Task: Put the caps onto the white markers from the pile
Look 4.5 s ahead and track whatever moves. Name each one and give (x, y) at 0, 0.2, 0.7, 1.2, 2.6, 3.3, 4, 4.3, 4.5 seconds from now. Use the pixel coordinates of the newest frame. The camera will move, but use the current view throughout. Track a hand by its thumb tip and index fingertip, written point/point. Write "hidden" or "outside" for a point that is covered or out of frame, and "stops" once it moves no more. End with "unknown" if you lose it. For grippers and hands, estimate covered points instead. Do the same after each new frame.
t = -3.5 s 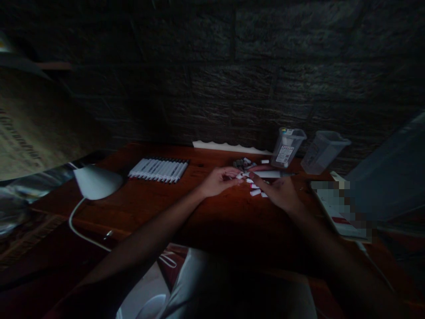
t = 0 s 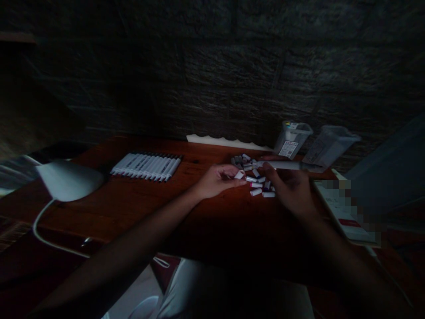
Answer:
white marker: (284, 166) (281, 166) (284, 165) (284, 161) (273, 185) (296, 173) (303, 169) stops
white marker cap with pink end: (240, 175) (238, 170) (237, 167) (240, 175) (249, 179) (246, 179) (245, 175) (245, 176) (245, 179)
left hand: (246, 185)/(245, 179) (245, 178)/(245, 176) (241, 171)/(243, 170) (245, 180)/(247, 175) (251, 188)/(252, 182) (248, 187)/(252, 182) (247, 183)/(252, 181) (247, 182)/(251, 179) (245, 185)/(249, 179)
right hand: (266, 168)/(263, 162) (265, 167)/(262, 164) (266, 169)/(263, 164) (282, 158)/(285, 141) (258, 186)/(263, 174) (272, 173)/(267, 174) (281, 169)/(277, 163) (279, 171)/(277, 165) (276, 170)/(273, 165)

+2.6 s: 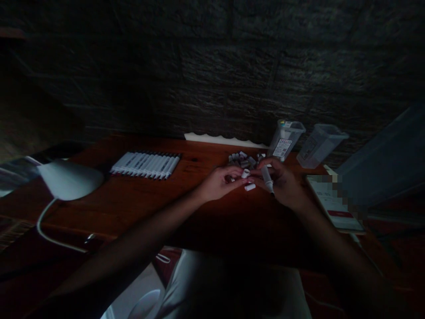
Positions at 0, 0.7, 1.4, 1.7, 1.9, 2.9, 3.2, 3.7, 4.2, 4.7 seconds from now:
white marker: (267, 179) (288, 167) (295, 163) (292, 163) (293, 163) (290, 157) (298, 154) (294, 157) (285, 160) (271, 161)
white marker cap with pink end: (245, 174) (242, 174) (241, 171) (241, 171) (241, 174) (255, 186) (256, 194) (238, 165) (239, 166) (247, 173)
left hand: (247, 182)/(249, 176) (244, 181)/(248, 177) (244, 177)/(248, 175) (243, 177)/(247, 174) (241, 180)/(245, 174) (255, 192)/(258, 186) (250, 196)/(264, 189) (241, 166)/(234, 164) (242, 170)/(236, 164) (247, 181)/(246, 171)
right hand: (253, 180)/(258, 169) (266, 167)/(262, 169) (274, 164)/(271, 158) (273, 165)/(271, 161) (270, 165)/(268, 161) (276, 154)/(272, 167) (282, 152)/(275, 164) (276, 155)/(268, 157) (271, 158)/(264, 167) (255, 167)/(250, 174)

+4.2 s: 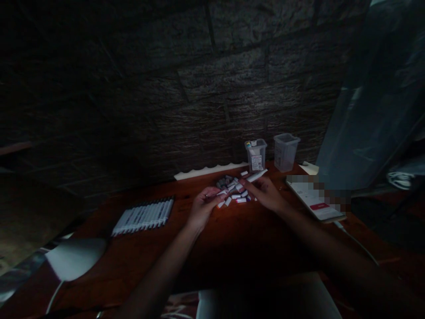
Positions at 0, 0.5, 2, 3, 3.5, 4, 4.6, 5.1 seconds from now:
white marker: (253, 178) (244, 181) (230, 173) (182, 187) (184, 181) (163, 178) (202, 183) (216, 197)
white marker cap with pink end: (222, 193) (230, 197) (208, 190) (191, 194) (177, 187) (157, 177) (195, 180) (211, 193)
white marker cap with green end: hidden hidden (187, 225) (187, 225) (187, 225) (204, 210) (218, 199) (219, 200)
left hand: (225, 197)/(220, 192) (232, 204)/(230, 195) (208, 190)/(210, 184) (194, 195)/(195, 192) (187, 184)/(184, 184) (165, 178)/(162, 175) (199, 181)/(198, 178) (216, 196)/(215, 190)
right hand: (241, 181)/(241, 188) (233, 192)/(233, 197) (226, 182)/(223, 181) (234, 183)/(232, 178) (236, 180)/(234, 177) unknown

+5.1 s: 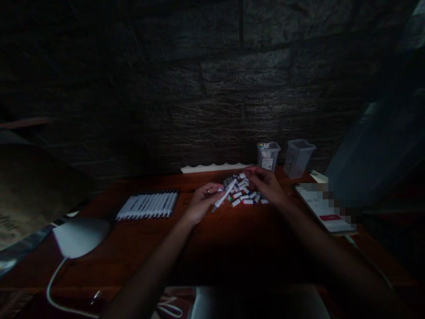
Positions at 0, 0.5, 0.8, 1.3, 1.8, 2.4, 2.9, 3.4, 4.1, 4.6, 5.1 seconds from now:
white marker: (225, 194) (226, 196) (242, 177) (241, 181) (232, 195) (227, 195) (241, 203) (238, 205) (230, 195) (229, 196) (241, 205)
white marker cap with pink end: (220, 190) (221, 191) (218, 186) (219, 191) (215, 195) (210, 193) (224, 208) (225, 209) (217, 201) (217, 200) (228, 209)
white marker cap with pink end: hidden hidden hidden hidden hidden hidden hidden hidden hidden (242, 188) (256, 200)
left hand: (226, 193)/(224, 187) (228, 196)/(226, 190) (224, 191)/(223, 185) (227, 194)/(225, 187) (217, 186)/(221, 195) (220, 189)/(223, 194) (236, 208)/(238, 207) (237, 213)/(240, 207) (228, 200)/(229, 195) (228, 200)/(230, 197) (239, 210)/(240, 204)
right hand: (245, 171)/(243, 173) (235, 189)/(232, 190) (243, 178)/(243, 182) (243, 182)/(242, 182) (233, 197)/(233, 202) (230, 194)/(230, 199) (247, 170)/(234, 190) (238, 178)/(237, 200) (241, 180)/(244, 189) (243, 194)/(238, 187) (252, 165)/(239, 186)

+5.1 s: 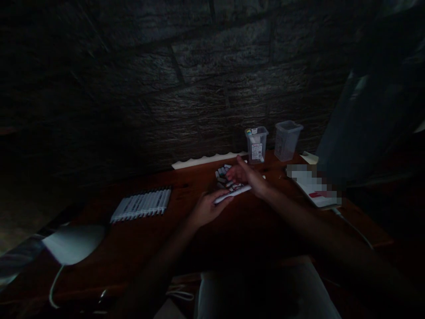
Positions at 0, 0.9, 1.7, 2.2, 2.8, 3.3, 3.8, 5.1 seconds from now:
white marker: (232, 194) (226, 187) (221, 185) (235, 194) (234, 197) (231, 187) (223, 173) (252, 138)
white marker cap with pink end: (219, 199) (213, 193) (210, 191) (221, 200) (221, 202) (218, 193) (208, 182) hidden
white marker cap with pink end: (246, 188) (238, 180) (231, 178) (249, 189) (246, 192) (243, 181) (237, 165) hidden
left hand: (230, 199)/(232, 194) (223, 191)/(224, 188) (220, 190)/(222, 188) (232, 199)/(233, 194) (234, 203)/(233, 198) (230, 193)/(229, 188) (215, 184)/(215, 180) (213, 183)/(214, 179)
right hand: (239, 154)/(229, 176) (233, 163)/(233, 177) (236, 182)/(230, 174) (244, 151)/(228, 172) (235, 161)/(237, 185) (239, 154)/(238, 172) (237, 161)/(236, 162) (251, 127)/(250, 127)

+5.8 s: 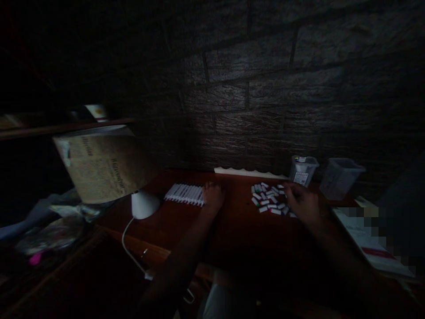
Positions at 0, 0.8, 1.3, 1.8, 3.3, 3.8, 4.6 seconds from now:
row of uncapped white markers: (186, 194) (187, 193) (188, 193) (191, 192) (220, 176) (234, 176) (234, 176)
right hand: (287, 187)/(283, 187) (278, 190)/(274, 190) (207, 196)/(207, 190) (198, 195)/(198, 188) (262, 182)/(257, 175) (276, 183)/(271, 181) (276, 185)/(271, 182)

